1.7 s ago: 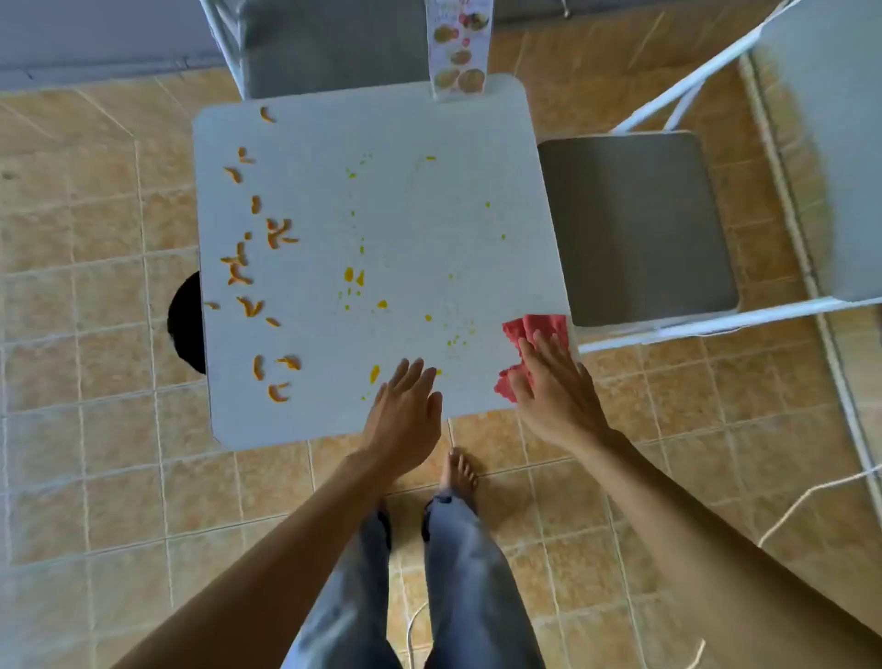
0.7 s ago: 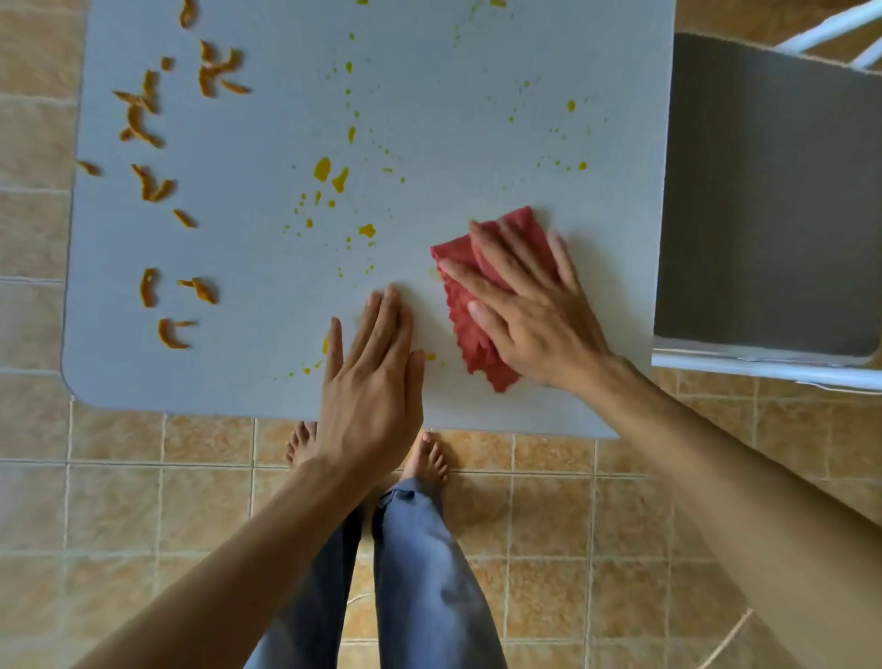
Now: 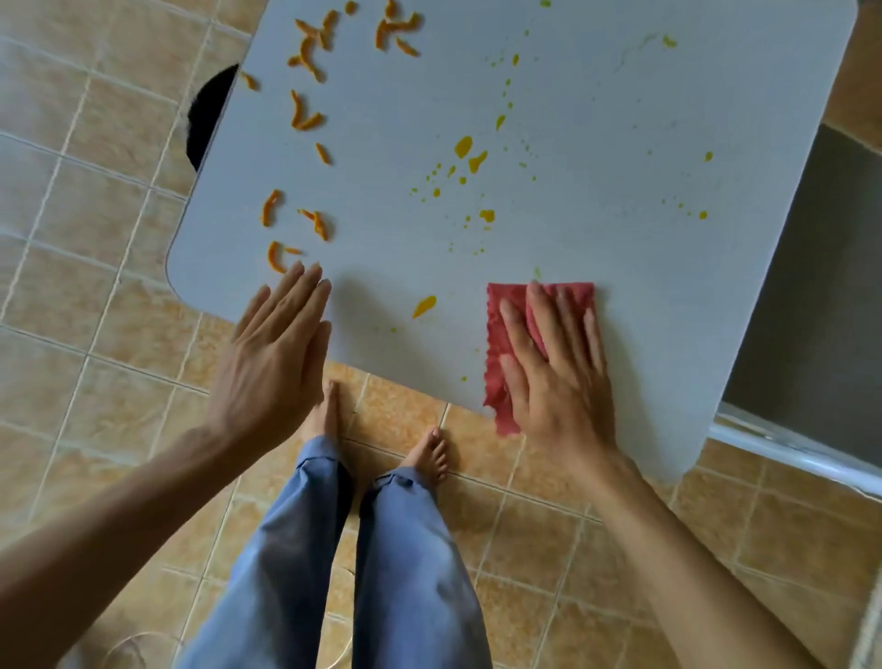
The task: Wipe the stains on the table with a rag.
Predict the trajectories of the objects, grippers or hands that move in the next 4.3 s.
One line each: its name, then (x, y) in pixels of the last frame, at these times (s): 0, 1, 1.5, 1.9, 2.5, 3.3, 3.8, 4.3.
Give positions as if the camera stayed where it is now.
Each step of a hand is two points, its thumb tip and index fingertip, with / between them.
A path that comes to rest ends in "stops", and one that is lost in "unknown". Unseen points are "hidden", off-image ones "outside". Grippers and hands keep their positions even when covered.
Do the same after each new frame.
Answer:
red rag: (537, 345) (374, 307) (457, 219) (479, 248) (692, 302) (621, 163) (569, 146) (479, 110)
left hand: (320, 322)/(321, 281) (302, 358)/(308, 304) (308, 335)/(317, 287) (386, 269)/(394, 223) (448, 199)/(417, 145) (453, 192)/(418, 145) (453, 188)/(420, 141) (390, 175)/(375, 122)
right hand: (507, 354)/(516, 302) (327, 319)/(347, 274) (434, 205)/(453, 157) (446, 241)/(456, 190) (678, 277)/(714, 259) (589, 169)/(589, 121) (537, 147)/(542, 105) (437, 121)/(443, 69)

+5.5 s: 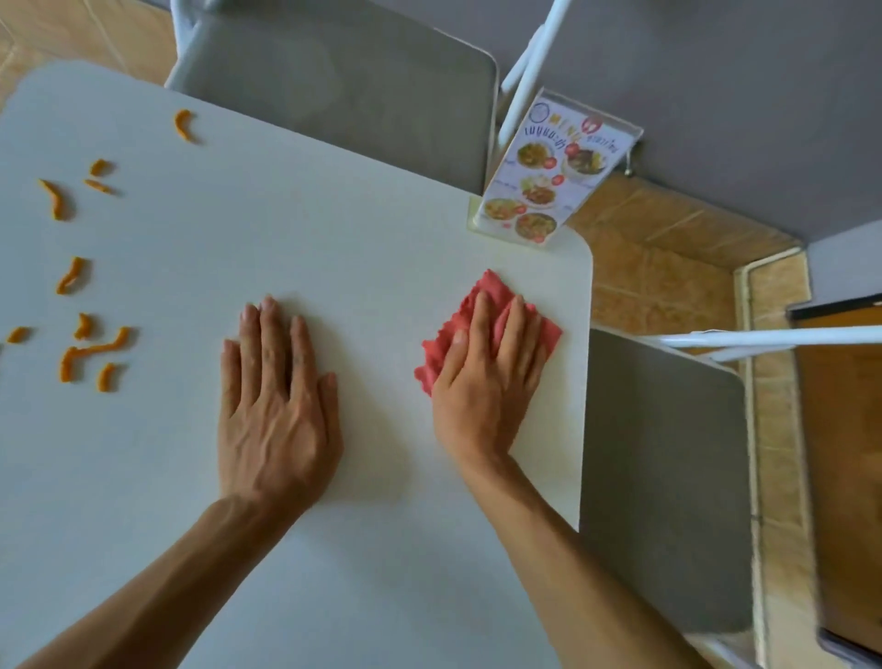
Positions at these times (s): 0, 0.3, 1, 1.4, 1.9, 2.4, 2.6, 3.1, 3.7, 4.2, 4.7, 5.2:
red rag: (489, 338) (548, 309) (484, 295) (450, 320) (372, 202) (259, 221) (340, 245) (435, 355) (504, 546) (442, 637) (365, 412) (200, 451)
left hand: (319, 372)/(281, 316) (393, 344)/(369, 286) (394, 344)/(370, 287) (333, 348)/(319, 292) (233, 367)/(206, 315) (226, 363)/(203, 311) (228, 364)/(206, 313) (282, 389)/(256, 328) (352, 456)/(333, 393) (356, 458)/(335, 394) (175, 620)/(141, 547) (169, 619)/(135, 546)
right hand: (466, 330)/(484, 297) (548, 299)/(571, 283) (466, 283)/(486, 251) (420, 322)/(430, 276) (337, 188)/(359, 160) (236, 228)/(217, 183) (300, 238)/(323, 200) (414, 370)/(402, 318) (462, 556)/(490, 496) outside/(408, 601) (318, 419)/(328, 365) (150, 502)/(144, 422)

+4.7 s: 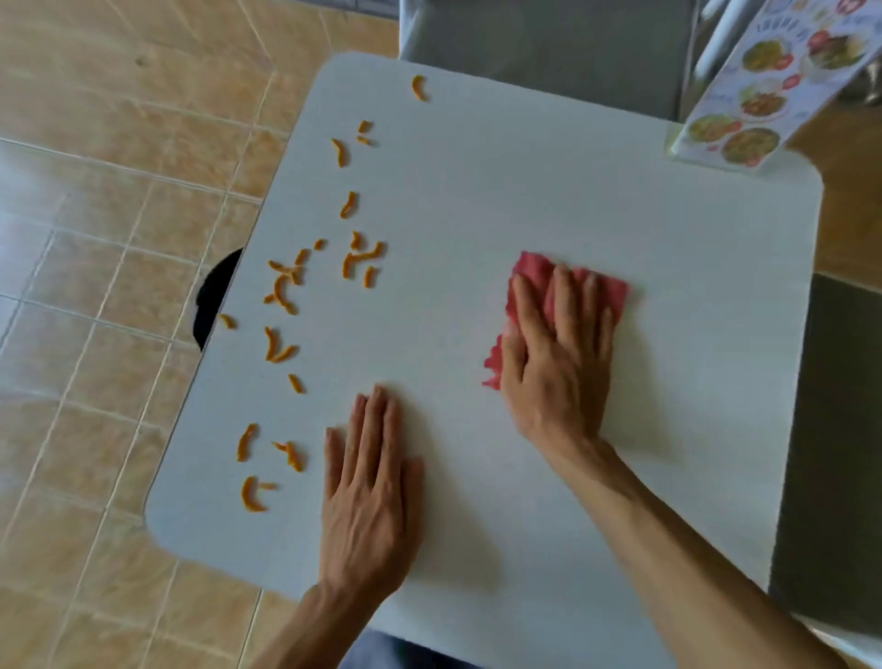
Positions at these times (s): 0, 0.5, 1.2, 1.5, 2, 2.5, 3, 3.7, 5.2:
red rag: (554, 324) (413, 345) (564, 582) outside (554, 656) (433, 539) (256, 569) (196, 520) (407, 228)
left hand: (407, 459)/(384, 404) (402, 457)/(380, 403) (402, 459)/(379, 404) (437, 507)/(418, 446) (482, 570)/(476, 508) (277, 591)/(266, 533) (194, 530)/(166, 480) (194, 530)/(170, 477) (245, 342)/(203, 318)
right hand: (513, 326)/(522, 282) (392, 370)/(387, 314) (513, 535)/(528, 483) (615, 610)/(660, 573) (505, 635)/(510, 564) (428, 511)/(421, 459) (268, 569)/(248, 520) (228, 536)/(210, 479) (416, 256)/(408, 211)

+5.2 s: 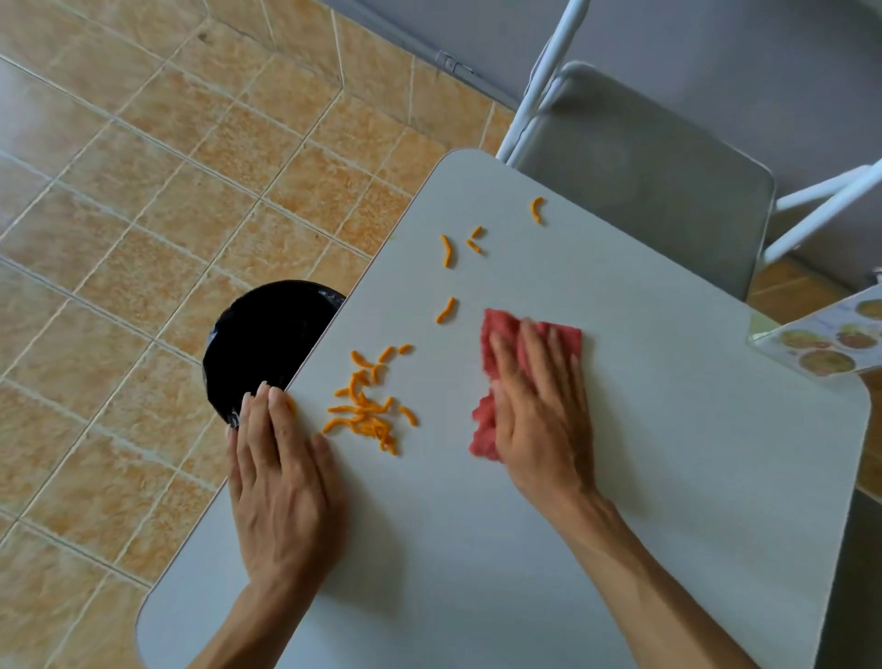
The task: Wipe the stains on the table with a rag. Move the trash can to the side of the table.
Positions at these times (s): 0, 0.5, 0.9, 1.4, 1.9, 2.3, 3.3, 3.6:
red rag: (526, 375) (521, 223) (411, 324) (373, 273) (435, 208) (421, 244) (420, 480) (304, 460)
left hand: (310, 438)/(266, 396) (315, 432)/(272, 390) (313, 434)/(271, 391) (313, 434)/(271, 392) (308, 437)/(268, 398) (310, 432)/(266, 392) (261, 476)/(254, 413) (123, 395)/(141, 346)
right hand: (506, 382)/(507, 332) (505, 230)/(493, 193) (423, 378)/(395, 310) (381, 320)/(343, 258) (405, 250)/(404, 173) (416, 256)/(395, 216) (434, 483)/(453, 431) (165, 357)/(188, 316)

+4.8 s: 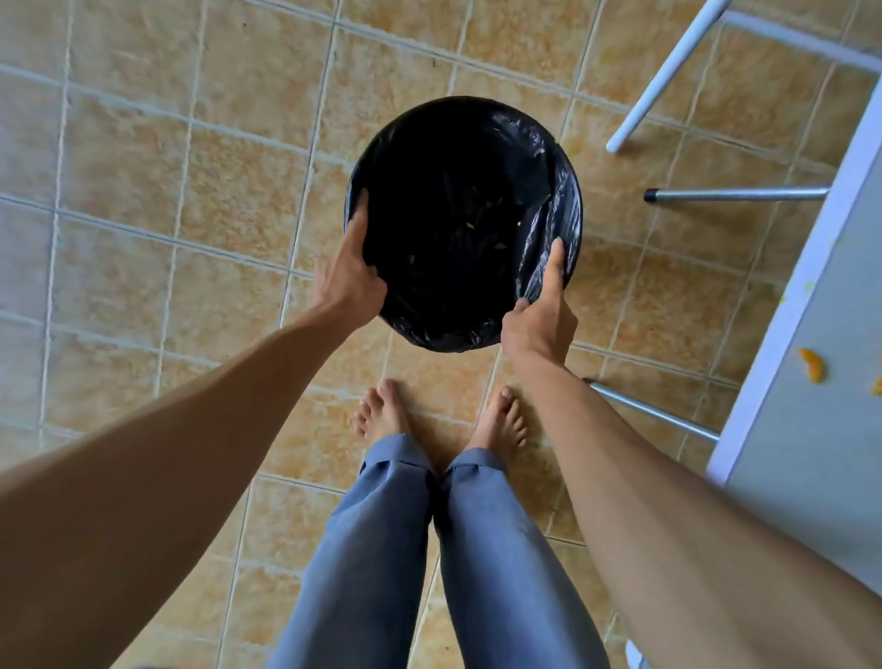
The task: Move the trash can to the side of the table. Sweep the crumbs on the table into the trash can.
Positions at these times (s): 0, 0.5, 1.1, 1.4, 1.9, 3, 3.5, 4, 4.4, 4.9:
red rag: hidden outside outside outside (868, 264) outside outside (872, 220) (697, 406) outside
black trash can with liner: (464, 223) (488, 200) (620, 266) (602, 287) (624, 292) (617, 295) (622, 298) (589, 300) (585, 294) (601, 308)
orange snack crumbs: (816, 366) (816, 366) (816, 366) (816, 366) (663, 286) (584, 314) stops
left hand: (363, 274)/(367, 180) (359, 297)/(346, 121) (517, 337)/(544, 176) (504, 355)/(531, 204) (534, 375)/(561, 216) (497, 365)/(505, 219) (493, 360)/(510, 212) (458, 366)/(463, 219) (447, 361)/(450, 215) (484, 376)/(488, 235)
right hand: (530, 304)/(569, 239) (593, 267)/(723, 38) outside outside (779, 298)/(861, 196) outside outside (854, 252)/(802, 201) (767, 442)/(704, 452) (877, 320)/outside

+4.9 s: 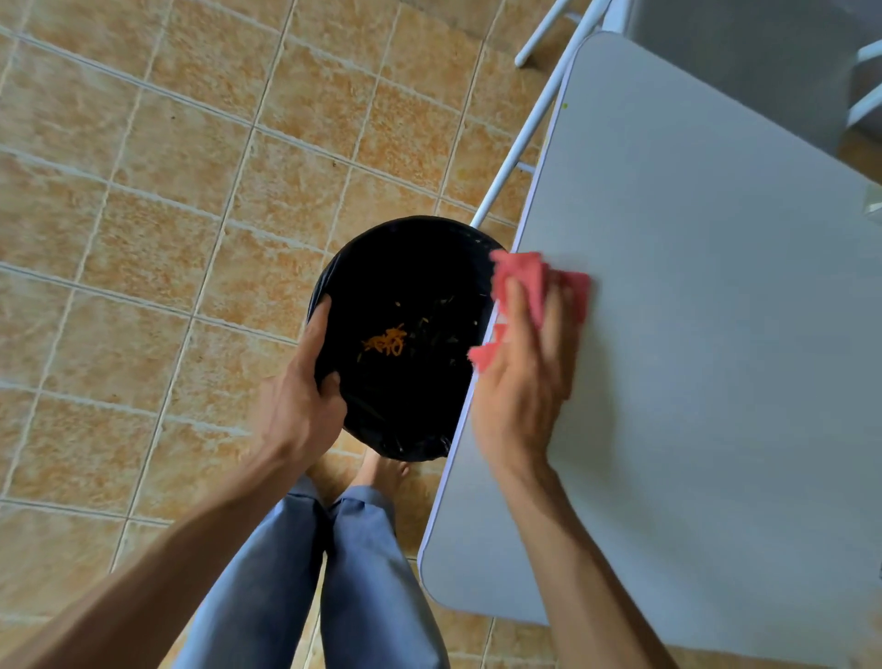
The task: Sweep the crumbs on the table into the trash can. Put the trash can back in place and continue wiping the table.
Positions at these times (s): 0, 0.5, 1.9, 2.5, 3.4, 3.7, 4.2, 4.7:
red rag: (532, 306) (581, 308) (557, 344) (557, 344) (592, 177) (522, 284) (568, 183) (644, 154)
black trash can with liner: (409, 337) (404, 331) (320, 284) (326, 294) stops
left hand: (330, 379)/(329, 288) (321, 376)/(315, 286) (259, 305)/(232, 260) (264, 323)/(247, 274) (525, 447)/(507, 388) (530, 449)/(503, 397) stops
right hand: (515, 336)/(520, 284) (560, 328)/(564, 285) (393, 304)/(389, 265) (379, 265)/(359, 247) (567, 185)/(584, 123) (517, 322)/(501, 263) (555, 198)/(542, 135) (641, 162)/(632, 114)

